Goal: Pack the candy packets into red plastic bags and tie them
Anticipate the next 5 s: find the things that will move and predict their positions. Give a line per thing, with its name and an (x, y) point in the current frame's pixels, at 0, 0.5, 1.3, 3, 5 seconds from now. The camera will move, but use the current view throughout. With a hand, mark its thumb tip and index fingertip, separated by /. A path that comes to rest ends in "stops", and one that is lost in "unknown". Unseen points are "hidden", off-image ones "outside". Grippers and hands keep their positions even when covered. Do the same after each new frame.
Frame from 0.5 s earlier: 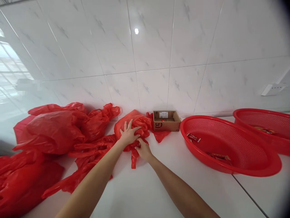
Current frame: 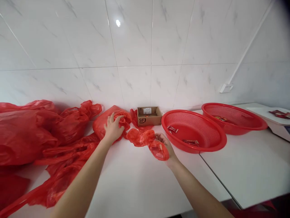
small red plastic bag: (147, 142) (125, 178) (146, 175) (173, 170) (166, 171)
red candy packets: hidden hidden hidden (168, 158) (173, 162)
red and white candy packets: (173, 130) (173, 130) (173, 130) (173, 130) (173, 144)
left hand: (123, 128)/(123, 118) (115, 163)/(115, 162) (112, 166)/(115, 169) (155, 160)/(144, 150) (147, 166)/(142, 155)
right hand: (153, 140)/(153, 137) (168, 158)/(166, 152) (171, 178)/(165, 167) (174, 166)/(163, 158) (170, 136)/(169, 141)

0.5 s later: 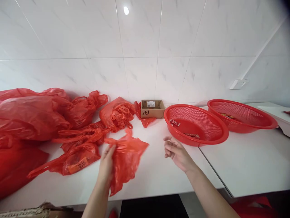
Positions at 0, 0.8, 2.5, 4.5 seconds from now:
small red plastic bag: (126, 159) (145, 158) (170, 156) (163, 155)
red candy packets: hidden hidden (166, 146) (171, 150)
red and white candy packets: (175, 124) (175, 124) (175, 124) (173, 134)
left hand: (118, 145)/(118, 145) (115, 148)/(118, 150) (154, 145)/(145, 137) (146, 149)/(142, 141)
right hand: (166, 145)/(165, 140) (168, 163)/(163, 154) (171, 153)/(162, 146) (170, 125)/(169, 130)

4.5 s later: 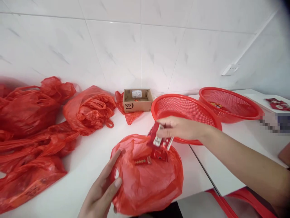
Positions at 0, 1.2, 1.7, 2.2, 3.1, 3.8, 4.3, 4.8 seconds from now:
small red plastic bag: (146, 176) (138, 181) (138, 180) (139, 180) (139, 189) (98, 177) (105, 178) (97, 204)
red and white candy packets: (160, 138) (141, 166) (141, 166) (141, 166) (141, 166) hidden hidden hidden
red patterned candy packet: hidden (169, 126) (174, 127) (181, 128) (135, 182) hidden hidden hidden
left hand: (120, 174)/(119, 153) (113, 184)/(107, 161) unknown
right hand: (155, 133)/(154, 136) (172, 127)/(172, 127) unknown

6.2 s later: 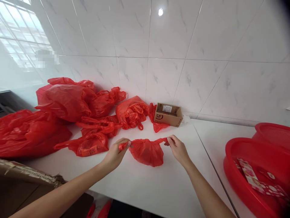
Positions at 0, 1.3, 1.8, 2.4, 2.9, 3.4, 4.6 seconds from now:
small red plastic bag: (147, 151) (153, 150) (151, 153) (152, 151) (149, 151) (151, 154) (93, 160)
left hand: (129, 143)/(131, 149) (141, 137)/(141, 143) (144, 139)/(144, 144) (138, 141)/(141, 142) (138, 142)/(139, 142) (137, 139)/(138, 144) (103, 148)/(105, 147)
right hand: (167, 138)/(167, 143) (163, 136)/(163, 140) (157, 149)/(157, 140) (164, 144)/(159, 142) (145, 150)/(146, 144) (162, 142)/(161, 143) (170, 137)/(170, 139)

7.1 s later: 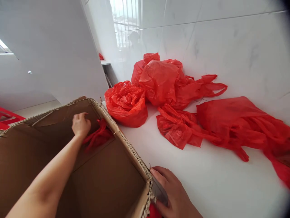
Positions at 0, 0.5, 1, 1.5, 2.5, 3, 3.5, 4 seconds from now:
small red plastic bag of candy: (176, 129) (180, 132) (182, 130) (78, 173) (115, 157) stops
small red plastic bag of candy: (190, 124) (190, 124) (190, 124) (190, 124) (190, 124) (190, 124) (189, 118) (189, 123)
left hand: (88, 120)/(88, 115) (176, 125)/(186, 118) (182, 126)/(183, 124) (92, 154)/(104, 144) (93, 128)/(93, 125) (172, 111)/(176, 106) (184, 116)/(180, 112) (188, 118)/(179, 111)

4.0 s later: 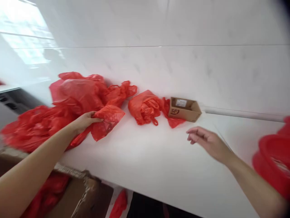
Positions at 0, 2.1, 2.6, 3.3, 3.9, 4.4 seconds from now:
small red plastic bag of candy: (106, 122) (38, 204) hidden hidden hidden hidden
left hand: (105, 119)/(103, 116) (57, 188)/(60, 187) unknown
right hand: (192, 133)/(189, 133) (150, 169)/(147, 169) (269, 204)/(250, 189) (274, 184)/(268, 168) (178, 130)/(174, 128) (154, 120)/(152, 118)

